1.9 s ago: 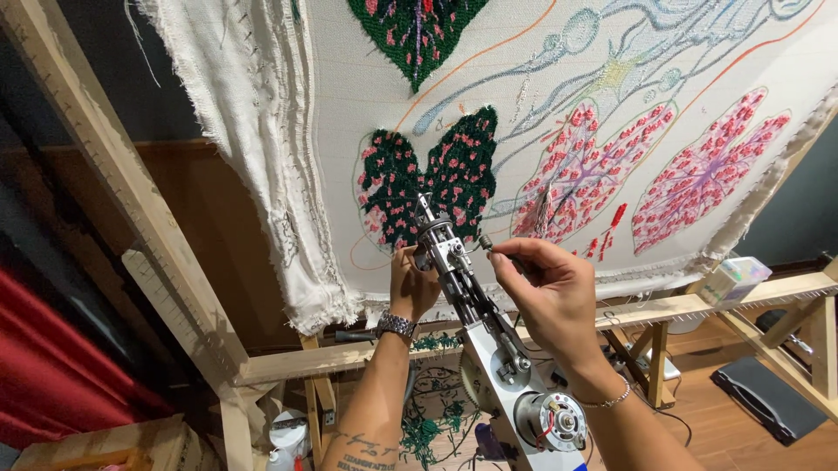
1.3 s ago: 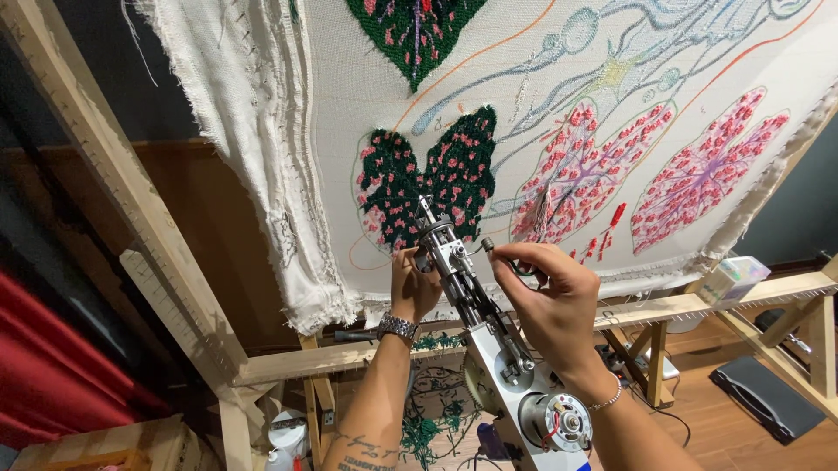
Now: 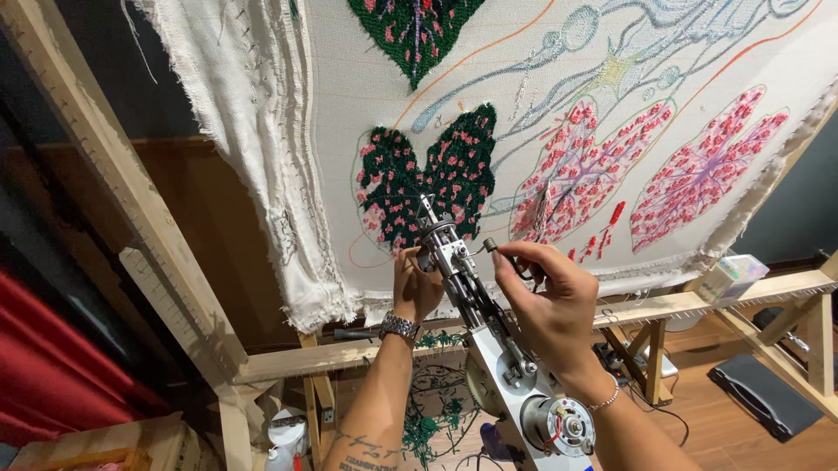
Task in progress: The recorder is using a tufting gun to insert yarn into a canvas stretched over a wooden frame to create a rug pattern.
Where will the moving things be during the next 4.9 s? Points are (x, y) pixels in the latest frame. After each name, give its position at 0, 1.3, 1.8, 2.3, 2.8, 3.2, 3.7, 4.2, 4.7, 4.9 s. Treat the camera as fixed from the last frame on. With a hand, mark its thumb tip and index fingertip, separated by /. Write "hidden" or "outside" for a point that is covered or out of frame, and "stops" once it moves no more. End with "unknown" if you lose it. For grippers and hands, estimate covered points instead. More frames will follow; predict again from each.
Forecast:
silver and blue tufting gun: (504, 360) (502, 358) (502, 357) (501, 357) (499, 357) (492, 361) (459, 372) (468, 360) (425, 349) (396, 358)
dark green yarn strand: (498, 254) (492, 254) (482, 242) (480, 242) (480, 244) (480, 254) (474, 254) (483, 242) (449, 257) (423, 267)
wire threader with yarn tassel: (543, 209) (543, 209) (543, 209) (543, 209) (543, 209) (543, 209) (543, 209) (543, 209) (543, 209) (537, 185)
left hand: (444, 275)/(430, 260) (439, 270)/(433, 259) (435, 278)/(436, 264) (438, 275)/(442, 263) (437, 274)/(441, 266) (441, 278)/(436, 265) (447, 262)/(453, 275) (481, 244)/(480, 235) (452, 250)/(465, 254) (436, 254)/(442, 260)
right hand: (499, 264)/(501, 251) (493, 270)/(495, 251) (491, 269)/(495, 252) (492, 270)/(496, 249) (493, 269)/(498, 239) (495, 278)/(481, 254) (495, 245)/(478, 231) (492, 216)/(489, 211) (569, 142)/(572, 138) (568, 127)/(573, 122)

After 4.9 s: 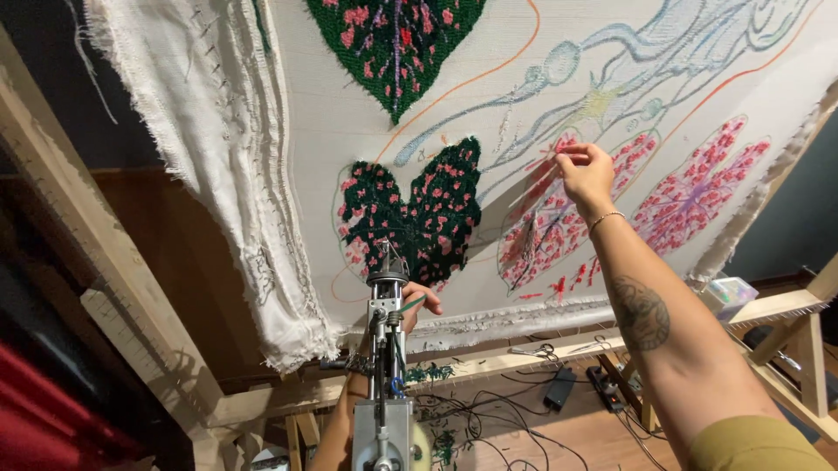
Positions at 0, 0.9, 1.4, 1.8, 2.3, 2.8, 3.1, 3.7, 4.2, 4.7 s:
silver and blue tufting gun: (384, 403) (429, 401) (438, 415) (445, 412) (440, 409) (430, 410) (438, 416) (432, 411) (425, 405) (442, 408)
dark green yarn strand: (412, 304) (454, 286) (463, 299) hidden hidden hidden hidden hidden hidden (447, 304)
wire threader with yarn tassel: (528, 235) hidden hidden hidden (381, 350) (382, 353) (381, 339) (379, 316) (375, 311) (355, 318)
left hand: (426, 290)/(433, 295) (424, 270)/(447, 270) (451, 290)/(460, 288) (439, 289)/(456, 287) (452, 292)/(457, 299) (440, 286)/(443, 287) (444, 291)/(448, 295) (444, 289)/(442, 293) (405, 271)/(437, 280) (432, 282)/(432, 287)
right hand: (560, 157)/(564, 151) (447, 250)/(442, 242) (459, 262)/(450, 252) (459, 275)/(443, 263) (475, 258)/(467, 246) (484, 264)/(472, 246) (471, 264)/(457, 247) (455, 259)/(442, 247) (463, 285)/(449, 270) (472, 265)/(466, 247)

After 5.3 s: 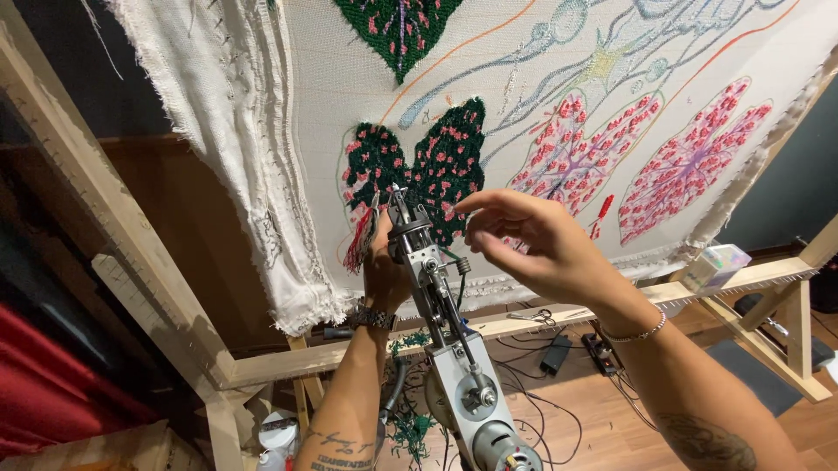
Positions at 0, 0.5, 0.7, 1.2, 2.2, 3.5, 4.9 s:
silver and blue tufting gun: (458, 353) (477, 358) (481, 364) (482, 373) (435, 388) (428, 392) (425, 336)
dark green yarn strand: (450, 254) (472, 245) (473, 252) (477, 269) (442, 261) (460, 257) hidden
wire threader with yarn tassel: (365, 233) (378, 246) (379, 252) (377, 256) hidden (481, 364) (504, 252)
left hand: (423, 232)/(417, 220) (437, 236)/(436, 228) (439, 238)/(440, 232) (444, 245)/(446, 236) (441, 259)/(447, 257) (435, 265)/(431, 281) (363, 240)/(373, 237)
right hand: (478, 242)/(457, 212) (473, 226)/(471, 211) (470, 229)/(471, 211) (457, 239)/(454, 224) (451, 238)/(439, 234) (494, 258)/(485, 264) (484, 308)/(466, 284)

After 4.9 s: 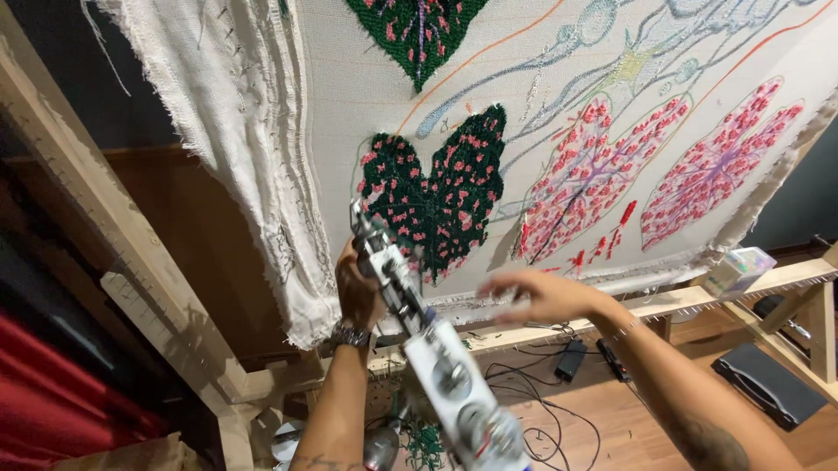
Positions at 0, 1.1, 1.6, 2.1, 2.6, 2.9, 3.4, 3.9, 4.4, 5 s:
silver and blue tufting gun: (436, 351) (580, 257) (580, 290) (602, 293) (602, 293) (602, 290) (608, 287) (613, 289) (616, 292) (616, 280)
dark green yarn strand: hidden (522, 262) (507, 301) (515, 301) (521, 301) (538, 315) (544, 313) (550, 319) (545, 321) (521, 322)
left hand: (368, 248)/(379, 245) (523, 286)/(506, 249) (522, 331)/(513, 331) (521, 330)/(511, 340) (522, 317)/(517, 320) (552, 304)/(545, 291) (554, 295)/(546, 308) (572, 317)/(558, 315) (560, 326)/(540, 336) (424, 264)/(440, 262)
right hand: (499, 322)/(479, 294) (598, 335)/(578, 321) (608, 370)/(576, 350) (630, 378)/(587, 359) (634, 379)/(588, 360) (639, 382)/(588, 362) (647, 383)/(592, 362) (660, 387)/(599, 364) (669, 392)/(600, 368) (683, 365)/(620, 341)

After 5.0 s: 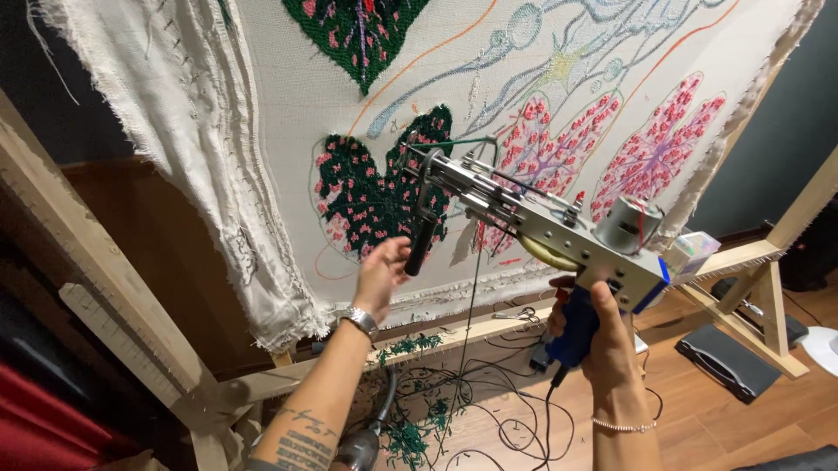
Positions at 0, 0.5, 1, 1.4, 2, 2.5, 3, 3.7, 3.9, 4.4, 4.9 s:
silver and blue tufting gun: (550, 229) (477, 216) (486, 212) (494, 221) (486, 226) (458, 193) (458, 187) (458, 191) (454, 190) (429, 188) (412, 202)
dark green yarn strand: (477, 275) (401, 291) (395, 291) (433, 260) (425, 263) (389, 267) (395, 263) (397, 263) (398, 264) (386, 266) (380, 268)
left hand: (394, 241)/(410, 242) (425, 238)/(402, 234) (421, 249)/(401, 251) (428, 243)/(414, 258) (417, 246)/(405, 264) (378, 203)/(379, 235) (378, 193)/(377, 224) (379, 196)/(377, 229) (378, 198)/(377, 230) (368, 194)/(367, 226) (350, 190)/(345, 203)
right hand: (604, 288)/(560, 283) (515, 251)/(508, 249) (509, 268)/(505, 263) (515, 271)/(515, 262) (507, 279)/(506, 270) (470, 245)/(470, 229) (468, 235)/(468, 222) (470, 238)/(470, 228) (466, 236)/(466, 227) (435, 232)/(435, 223) (414, 241)/(420, 223)

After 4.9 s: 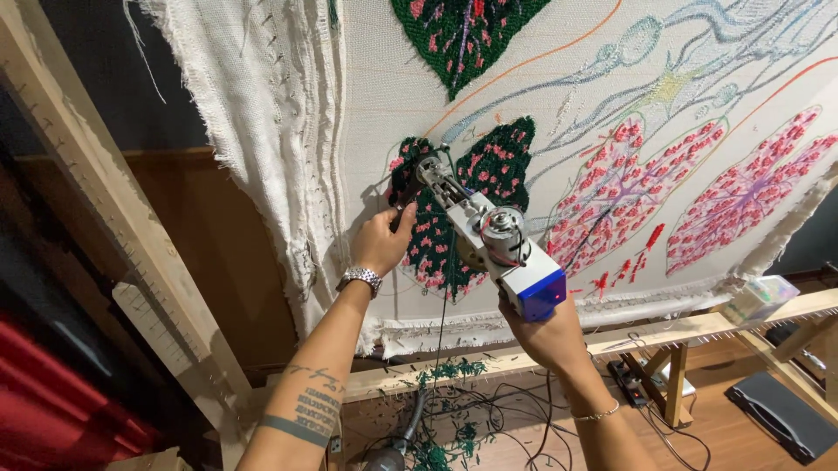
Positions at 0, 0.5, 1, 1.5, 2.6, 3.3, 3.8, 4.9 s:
silver and blue tufting gun: (490, 235) (494, 230) (498, 233) (494, 237) (504, 232) (503, 228) (517, 230) (558, 239)
dark green yarn strand: (444, 307) (450, 306) (446, 306) (447, 305) (456, 308) (460, 305) (455, 309) (468, 309)
left hand: (414, 207)/(401, 216) (416, 208)/(395, 214) (419, 204)/(401, 211) (420, 207)/(407, 218) (420, 199)/(409, 220) (420, 199)/(400, 202) (433, 201)/(421, 223) (484, 252)/(484, 255)
right hand: (498, 293)/(508, 272) (495, 297)/(494, 288) (500, 296)/(501, 282) (500, 303)/(498, 287) (502, 301)/(498, 291) (502, 296)/(501, 284) (519, 296)/(516, 279) (581, 310)/(573, 286)

